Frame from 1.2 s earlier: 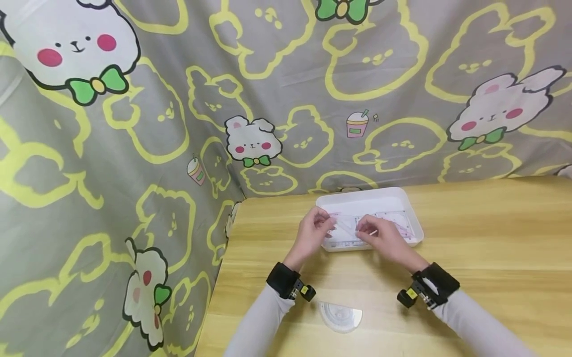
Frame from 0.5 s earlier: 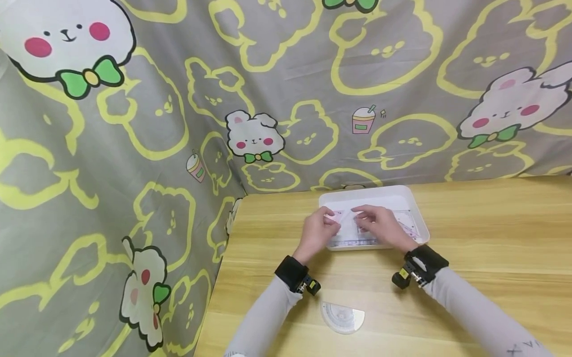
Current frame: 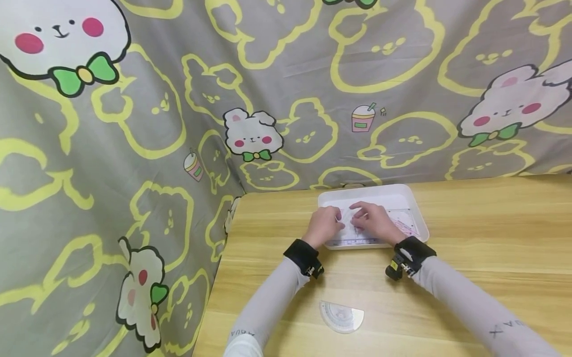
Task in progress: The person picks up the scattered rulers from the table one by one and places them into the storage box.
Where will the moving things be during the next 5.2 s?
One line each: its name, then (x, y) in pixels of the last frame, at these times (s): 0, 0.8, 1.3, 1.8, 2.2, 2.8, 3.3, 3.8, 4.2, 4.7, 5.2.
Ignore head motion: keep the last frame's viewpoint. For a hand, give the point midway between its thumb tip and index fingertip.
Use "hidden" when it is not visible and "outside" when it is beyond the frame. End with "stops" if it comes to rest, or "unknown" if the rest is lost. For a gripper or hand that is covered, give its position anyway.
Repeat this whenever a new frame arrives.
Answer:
clear semicircular protractor: (341, 316) (341, 316) (341, 316) (341, 316) (342, 316) (342, 316) (349, 301) (365, 272) (368, 234) (372, 216) (380, 199)
left hand: (348, 223) (346, 223) (334, 215) (330, 250) (346, 314) (345, 325) (349, 303) (367, 274) (370, 240) (367, 216) (378, 201)
right hand: (358, 215) (361, 210) (373, 210) (389, 244) (361, 301) (353, 326) (361, 307) (380, 277) (385, 243) (388, 216) (397, 196)

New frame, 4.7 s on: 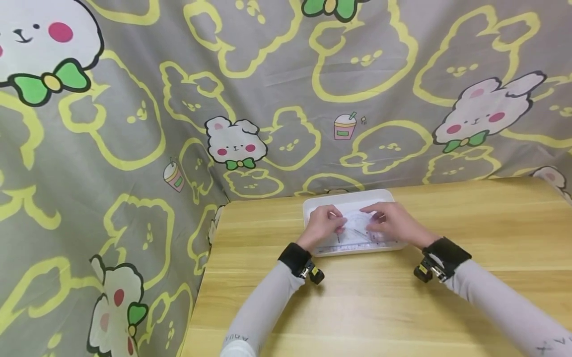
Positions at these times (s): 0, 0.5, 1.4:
clear semicircular protractor: (356, 220) (363, 203) (363, 207)
left hand: (351, 221) (360, 205) (360, 203)
right hand: (371, 220) (378, 200) (378, 204)

